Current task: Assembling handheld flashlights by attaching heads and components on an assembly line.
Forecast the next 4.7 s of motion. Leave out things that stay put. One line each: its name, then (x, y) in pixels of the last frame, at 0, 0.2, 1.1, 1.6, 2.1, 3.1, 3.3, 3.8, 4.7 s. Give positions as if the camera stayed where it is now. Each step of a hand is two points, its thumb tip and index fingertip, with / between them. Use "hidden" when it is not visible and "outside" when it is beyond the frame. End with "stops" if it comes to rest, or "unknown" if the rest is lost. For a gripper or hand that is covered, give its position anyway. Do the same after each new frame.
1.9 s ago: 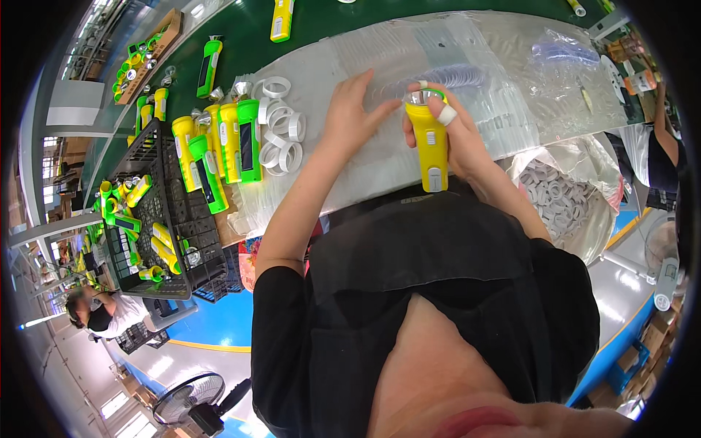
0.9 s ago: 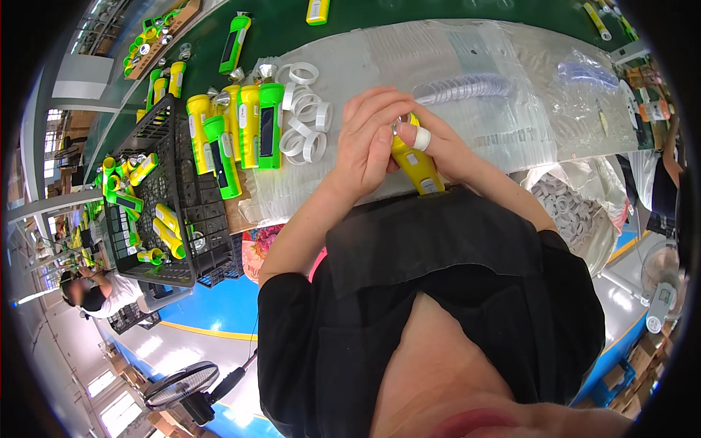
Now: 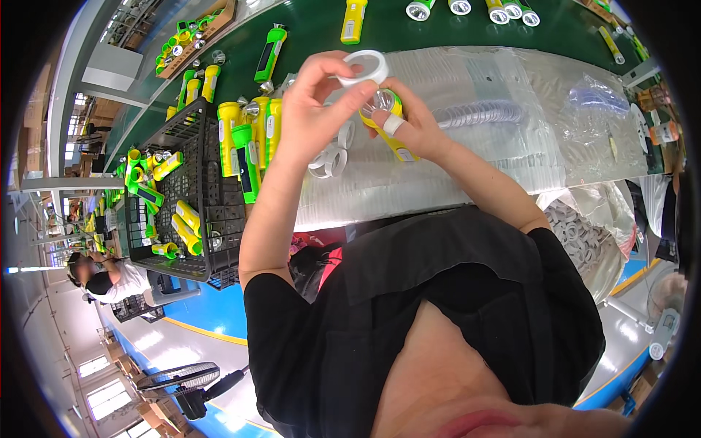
yellow and green flashlight: (392, 126) (393, 129) (409, 133) (411, 135) (414, 130) (393, 161) (380, 91) outside hidden
yellow and green flashlight: (354, 20) (354, 20) (354, 20) (354, 20) (354, 20) (354, 20) (354, 20) (395, 15) (437, 185)
white plastic ring: (363, 68) (373, 86) (411, 99) (413, 96) (413, 88) (368, 115) (358, 90) hidden hidden
clear plastic lens: (379, 104) (385, 103) (411, 97) hidden hidden hidden hidden hidden hidden
left hand: (368, 87)/(354, 72) (381, 113)/(374, 97) (421, 127)/(411, 100) (424, 118)/(412, 94) (426, 109)/(412, 86) (397, 133)/(377, 110) (371, 98)/(371, 59) (365, 19)/(359, 10) (423, 142)/(436, 129)
right hand: (373, 115)/(366, 92) (371, 116)/(366, 90) (429, 111)/(416, 89) (416, 111)/(423, 78) (415, 95)/(432, 70) (389, 185)/(380, 165) (402, 145)/(375, 137) (376, 5)/(390, 3) (424, 142)/(410, 131)

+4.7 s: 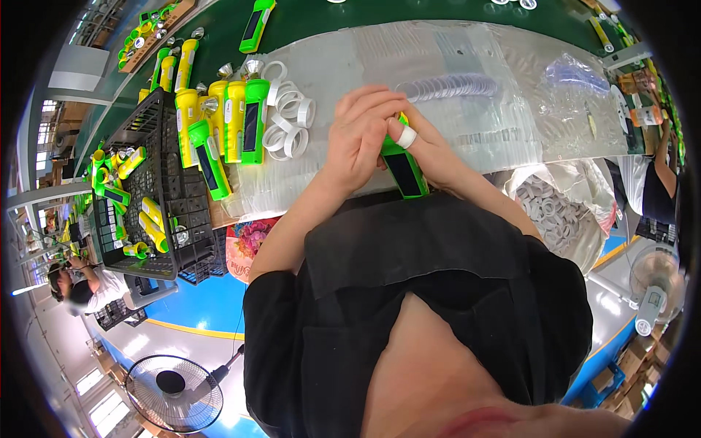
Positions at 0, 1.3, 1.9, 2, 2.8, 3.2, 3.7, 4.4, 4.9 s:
yellow and green flashlight: (402, 162) (440, 137) (369, 137) (367, 134) (347, 87) (342, 93) (340, 94) (339, 100) (364, 102)
white plastic ring: hidden hidden (264, 71) (264, 71) (284, 35) (307, 36) (336, 38) (305, 69) (359, 62)
clear plastic lens: hidden (408, 90) (382, 79) (381, 78) (339, 64) (324, 73) hidden hidden hidden
left hand: (386, 116)/(400, 103) (402, 88)/(404, 67) (344, 108)/(364, 84) (343, 106)/(362, 82) (282, 48)/(285, 44) (328, 57)/(319, 37) (348, 59)/(347, 47) (326, 96)/(316, 71) (382, 99)/(373, 61)
right hand: (388, 117)/(373, 106) (449, 88)/(425, 81) (349, 108)/(333, 100) (349, 105)/(334, 95) (331, 69)/(322, 54) (315, 90)/(307, 61) (308, 96)/(305, 78) (321, 88)/(308, 58) (380, 71)/(354, 40)

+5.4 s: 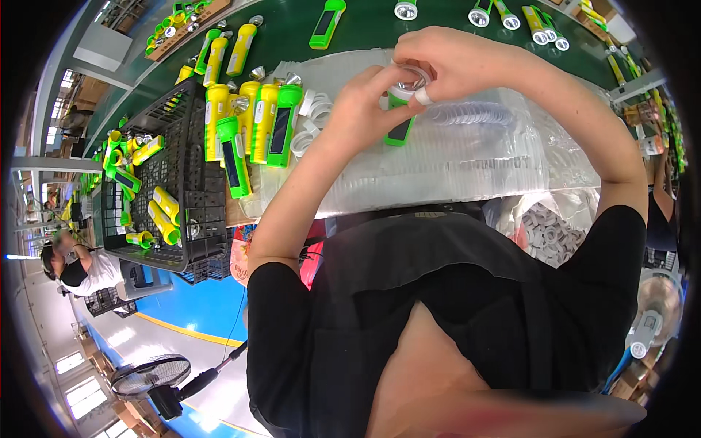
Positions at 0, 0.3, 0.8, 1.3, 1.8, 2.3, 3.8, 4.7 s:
yellow and green flashlight: (401, 112) (402, 111) (402, 114) (412, 139) (409, 107) (400, 102) (403, 109) outside
yellow and green flashlight: (326, 24) (326, 24) (326, 24) (326, 24) (326, 24) (326, 24) (326, 24) (371, 21)
white plastic ring: (409, 81) (407, 81) (414, 79) (433, 96) (426, 67) (379, 81) (389, 98) (460, 3)
clear plastic lens: (409, 81) (413, 84) (422, 89) (431, 94) (424, 66) (377, 78) (387, 98) hidden
left hand: (417, 108)/(412, 80) (419, 102)/(413, 73) (422, 109)/(420, 74) (434, 159)/(439, 137) (435, 119)/(429, 101) (428, 118)/(416, 59) (424, 126)/(417, 81) (378, 31)/(358, 11)
right hand: (422, 98)/(422, 74) (408, 85)/(420, 59) (412, 92)/(415, 66) (422, 116)/(424, 80) (407, 80)/(421, 59) (389, 141)/(403, 90) (399, 127)/(405, 93) (456, 3)/outside

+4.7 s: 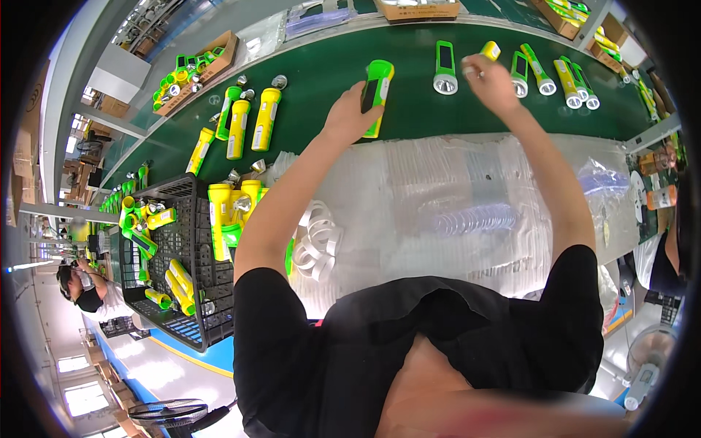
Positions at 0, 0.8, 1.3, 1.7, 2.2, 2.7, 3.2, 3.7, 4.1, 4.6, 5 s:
yellow and green flashlight: (375, 99) (406, 321) (456, 301) (439, 299) (391, 309) (382, 252) (383, 249) (387, 254) (394, 266) (399, 255) (401, 257)
white plastic ring: hidden hidden hidden hidden hidden hidden (320, 186) (366, 211) (403, 215) (409, 200) (412, 203)
clear plastic lens: hidden hidden (433, 210) (423, 236) (404, 222) (383, 207) (379, 209) (392, 211) (403, 213) (408, 207) (412, 202)
left hand: (382, 110)/(362, 82) (390, 266)/(408, 262) (430, 221)/(431, 188) (415, 245)/(425, 215) (377, 262)/(395, 243) (331, 236)/(339, 224) (338, 208)/(323, 196) (372, 238)/(368, 215) (412, 242)/(401, 215) (418, 226)/(405, 204) (421, 228)/(409, 206)
right hand: (468, 69)/(467, 62) (395, 291)/(386, 259) (476, 247)/(456, 227) (438, 257)/(424, 239) (380, 262)/(368, 249) (374, 216)/(366, 192) (372, 218)/(363, 194) (376, 219)/(365, 184) (417, 228)/(407, 201) (409, 212)/(433, 173) (417, 218)/(425, 187)

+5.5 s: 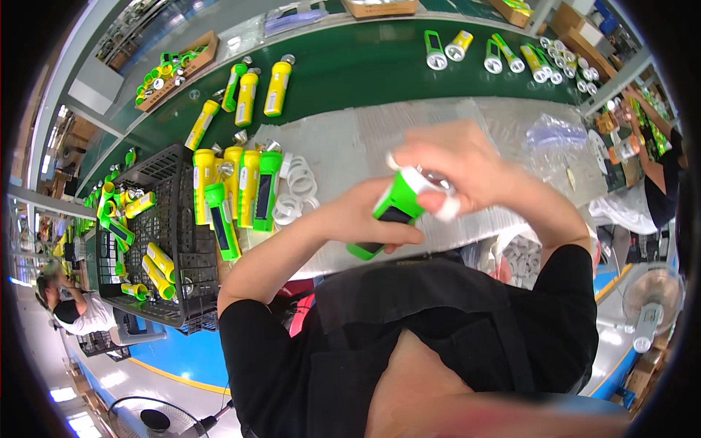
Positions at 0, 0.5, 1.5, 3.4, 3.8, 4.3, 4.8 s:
yellow and green flashlight: (392, 214) (397, 29) hidden hidden hidden hidden hidden
yellow and green flashlight: (277, 88) (287, 76) (400, 232) (382, 184) (386, 177) (392, 170) (394, 178)
white plastic ring: (425, 184) (412, 36) hidden hidden hidden hidden hidden
white plastic ring: hidden hidden hidden hidden (363, 194) (345, 133) (381, 146)
left hand: (406, 213)/(414, 178) (305, 84)/(283, 60) (381, 162)/(390, 150) (349, 204)/(332, 157) (360, 204)/(365, 179) (353, 150)/(340, 134) (386, 176)/(382, 148)
right hand: (408, 166)/(403, 130) (404, 42)/(420, 34) (387, 207)/(372, 194) (385, 152)/(365, 138) (382, 149)/(371, 132) (385, 145)/(376, 127) (392, 155)/(380, 122)

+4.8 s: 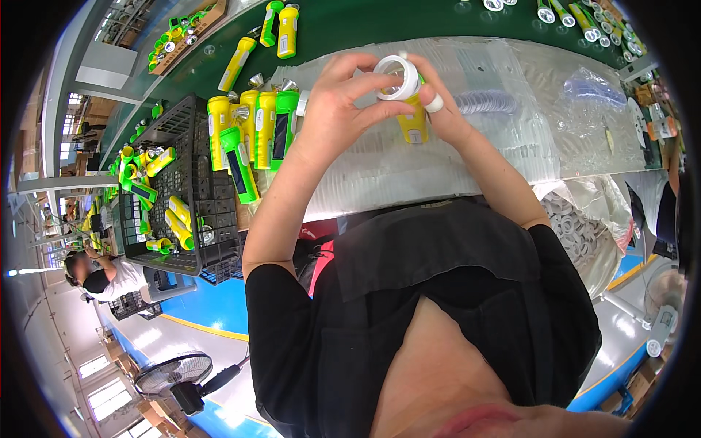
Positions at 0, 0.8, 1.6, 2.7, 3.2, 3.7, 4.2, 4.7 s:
yellow and green flashlight: (410, 109) (420, 112) (423, 106) outside hidden hidden hidden hidden
yellow and green flashlight: (287, 32) (287, 32) (287, 32) (395, 50) (418, 165) (450, 165) (481, 153) (408, 165)
white plastic ring: (395, 78) (425, 75) (449, 68) outside hidden hidden hidden hidden
left hand: (403, 110)/(397, 80) (435, 102)/(420, 75) (435, 123)/(421, 44) (400, 74)/(371, 29) (371, 83)/(398, 82) (446, 128)/(450, 91) (431, 109)/(428, 80) (384, 132)/(400, 110)
right hand: (408, 88)/(395, 56) (432, 89)/(434, 61) (449, 81)/(444, 52) (399, 14)/(392, 26) (402, 134)/(389, 128) (448, 119)/(428, 111) (482, 111)/(459, 104) (384, 133)/(373, 127)

